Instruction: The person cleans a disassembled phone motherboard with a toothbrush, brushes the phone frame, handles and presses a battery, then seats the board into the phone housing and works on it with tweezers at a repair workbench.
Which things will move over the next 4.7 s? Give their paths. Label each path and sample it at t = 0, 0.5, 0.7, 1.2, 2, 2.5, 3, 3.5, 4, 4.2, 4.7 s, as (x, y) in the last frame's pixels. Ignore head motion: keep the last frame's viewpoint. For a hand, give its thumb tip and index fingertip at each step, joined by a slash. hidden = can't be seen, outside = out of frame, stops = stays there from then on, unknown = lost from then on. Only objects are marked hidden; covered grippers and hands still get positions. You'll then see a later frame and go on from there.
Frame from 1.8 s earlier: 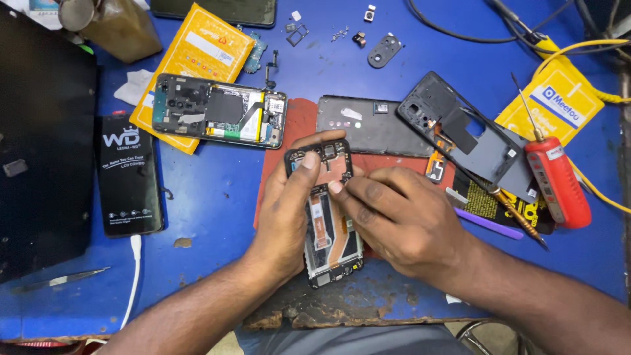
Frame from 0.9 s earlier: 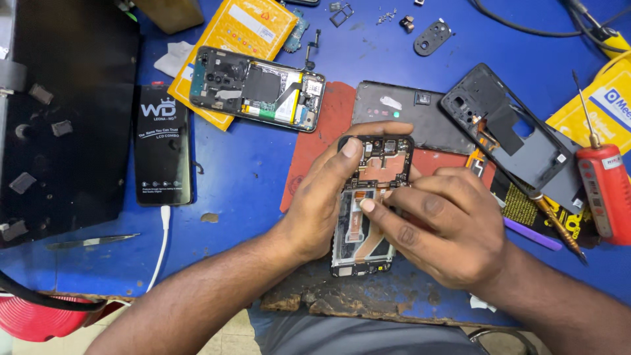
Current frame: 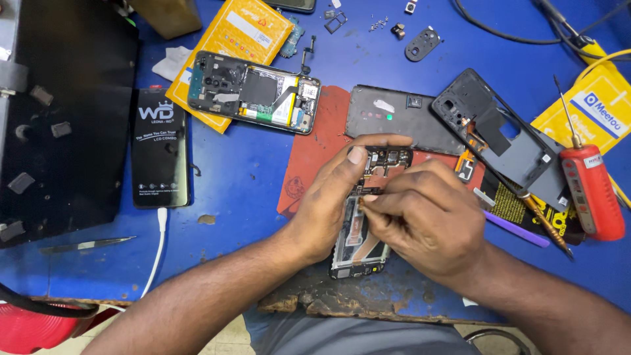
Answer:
open phone frame with motherboard and orange flex cables: (370, 212) (367, 207) (366, 208) (363, 208) (362, 208) (361, 204) (355, 188) (365, 161) (379, 233) stops
left hand: (355, 147)/(402, 143) (349, 140)/(395, 136) (347, 142)/(393, 138) (344, 140)/(389, 139) (346, 140)/(387, 136) (344, 134)/(386, 131) (370, 172)/(376, 106) (332, 155)/(334, 92) (194, 160)/(181, 153) (138, 232)/(124, 221) (202, 269)/(193, 252)
right hand: (364, 203)/(381, 198) (376, 199)/(371, 178) (374, 199)/(368, 176) (371, 202)/(365, 177) (371, 203)/(361, 177) (379, 201)/(364, 174) (433, 154)/(429, 142) (372, 230)/(416, 156) (421, 274)/(430, 229) outside outside

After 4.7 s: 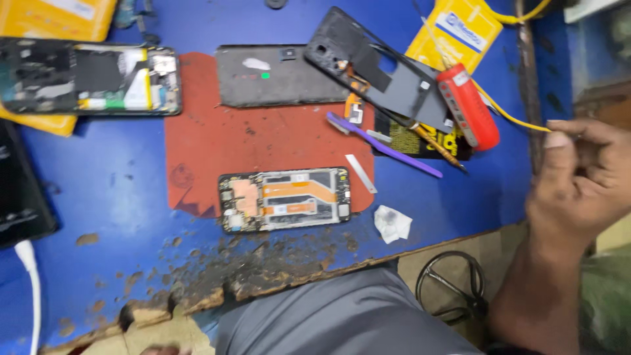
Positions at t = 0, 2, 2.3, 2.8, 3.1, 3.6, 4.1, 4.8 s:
long metal tweezers: hidden hidden (390, 158) (349, 161) (351, 154) (349, 153) (345, 176) (351, 175)
left hand: (129, 291)/(115, 276) (233, 181)/(256, 143) (233, 179)/(242, 166) (235, 199)/(240, 179) (234, 203)/(239, 184) (236, 208)/(242, 194) (239, 209)/(239, 197) (239, 200)/(236, 189)
right hand: (550, 131)/(555, 134) (484, 148)/(505, 134) (352, 174)/(358, 155) (311, 177)/(316, 164) (315, 170)/(326, 160) (313, 167)/(324, 152) (303, 187)/(311, 168) (305, 185)/(315, 170)

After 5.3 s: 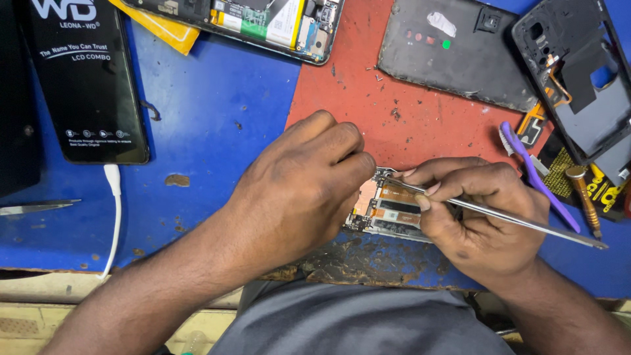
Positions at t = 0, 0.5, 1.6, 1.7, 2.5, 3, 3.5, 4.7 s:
long metal tweezers: (495, 213) (494, 213) (496, 211) (496, 211) (494, 212) (493, 210) (498, 185) (466, 200)
left hand: (357, 191)/(353, 183) (353, 206)/(367, 182) (348, 181)/(355, 167) (346, 183)/(348, 170) (349, 204)/(359, 183) (343, 211)/(358, 180) (315, 194)/(327, 179) (313, 204)/(311, 199)
right hand: (421, 196)/(445, 185) (421, 197)/(445, 184) (422, 195)/(446, 182) (422, 196)/(447, 182) (420, 198)/(443, 184) (421, 194)/(445, 184) (425, 180)/(457, 163) (401, 191)/(425, 173)

